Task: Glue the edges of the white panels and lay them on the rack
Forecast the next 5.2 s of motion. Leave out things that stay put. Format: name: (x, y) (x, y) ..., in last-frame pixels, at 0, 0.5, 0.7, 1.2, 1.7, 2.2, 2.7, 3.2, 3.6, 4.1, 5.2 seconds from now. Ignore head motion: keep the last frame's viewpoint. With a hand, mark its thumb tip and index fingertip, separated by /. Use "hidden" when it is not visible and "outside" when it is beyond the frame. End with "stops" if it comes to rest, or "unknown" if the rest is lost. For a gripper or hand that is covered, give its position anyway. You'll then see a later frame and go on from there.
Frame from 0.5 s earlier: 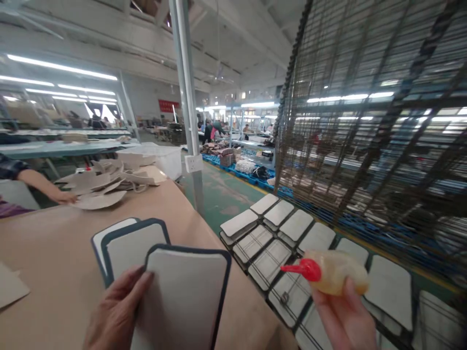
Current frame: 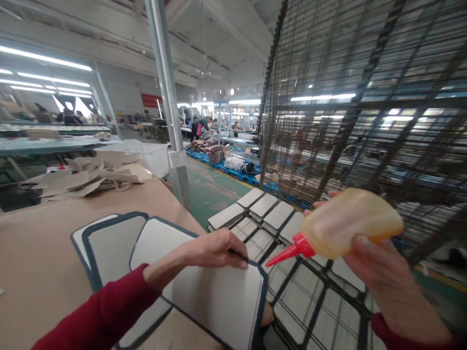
glue bottle with red nozzle: (344, 223) (347, 232) (387, 215) (304, 208) (251, 203) (233, 202) (241, 200) (250, 201) (255, 201) (254, 201) (255, 212)
white panel with dark border: (201, 287) (220, 312) (210, 319) outside (123, 316) (123, 292) (142, 288) (147, 292) (136, 297) (137, 300) (134, 319)
left hand: (246, 267)/(239, 275) (273, 300)/(273, 313) (269, 309)/(268, 313) (251, 336)/(246, 329) (183, 282)/(188, 282) (179, 264)/(186, 266) (193, 266)/(201, 268) (199, 258)/(205, 261) (196, 246)/(196, 254) (192, 242)/(187, 252) (188, 240)/(184, 252)
right hand: (351, 229)/(340, 196) (362, 239)/(334, 205) (383, 226)/(354, 189) unknown

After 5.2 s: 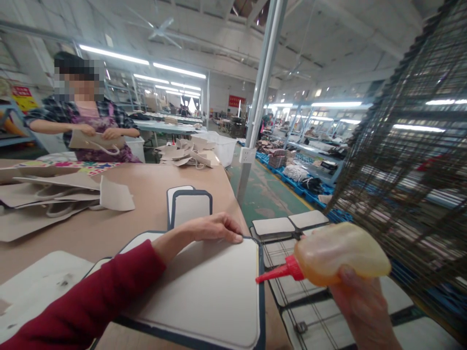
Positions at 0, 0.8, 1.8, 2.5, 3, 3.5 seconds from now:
glue bottle with red nozzle: (339, 254) (334, 264) (342, 261) (320, 252) (313, 255) hidden
white panel with dark border: (191, 289) (183, 280) (204, 275) (207, 281) (208, 284) (211, 271)
left hand: (248, 243)/(239, 252) (238, 232)/(229, 240) (229, 218)/(222, 222) (222, 217)/(216, 223) (223, 216)/(217, 221) (224, 203)/(217, 206)
right hand: (340, 260)/(333, 236) (335, 270)/(335, 252) (332, 256)/(358, 249) (314, 250)/(329, 244) (308, 255)/(320, 243) unknown

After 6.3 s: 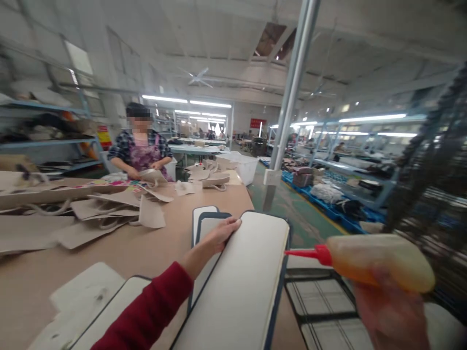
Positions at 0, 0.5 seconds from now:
right hand: (378, 262)/(395, 243) (360, 260)/(372, 253)

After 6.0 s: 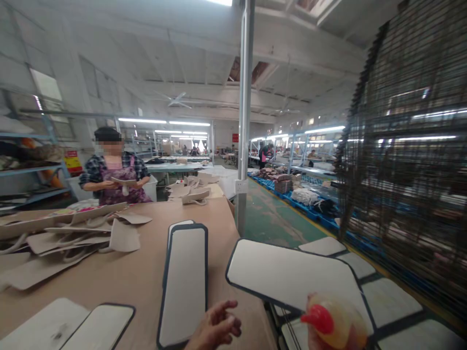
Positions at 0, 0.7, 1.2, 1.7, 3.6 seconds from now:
glue bottle with red nozzle: hidden hidden (255, 261) (232, 245) (247, 264)
white panel with dark border: hidden (205, 278) (116, 304) (102, 298) (120, 299)
left hand: (234, 310)/(236, 300) (222, 250)/(223, 250) (150, 268)/(162, 270) (136, 265)/(152, 269) (143, 262)/(162, 257)

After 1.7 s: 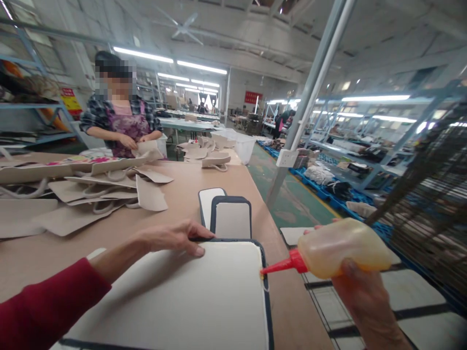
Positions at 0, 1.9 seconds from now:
glue bottle with red nozzle: (340, 249) (363, 278)
white panel with dark border: (175, 299) (185, 287)
left hand: (209, 258)/(221, 258) (203, 245)/(218, 238)
right hand: (342, 253)/(338, 225) (358, 287)/(360, 257)

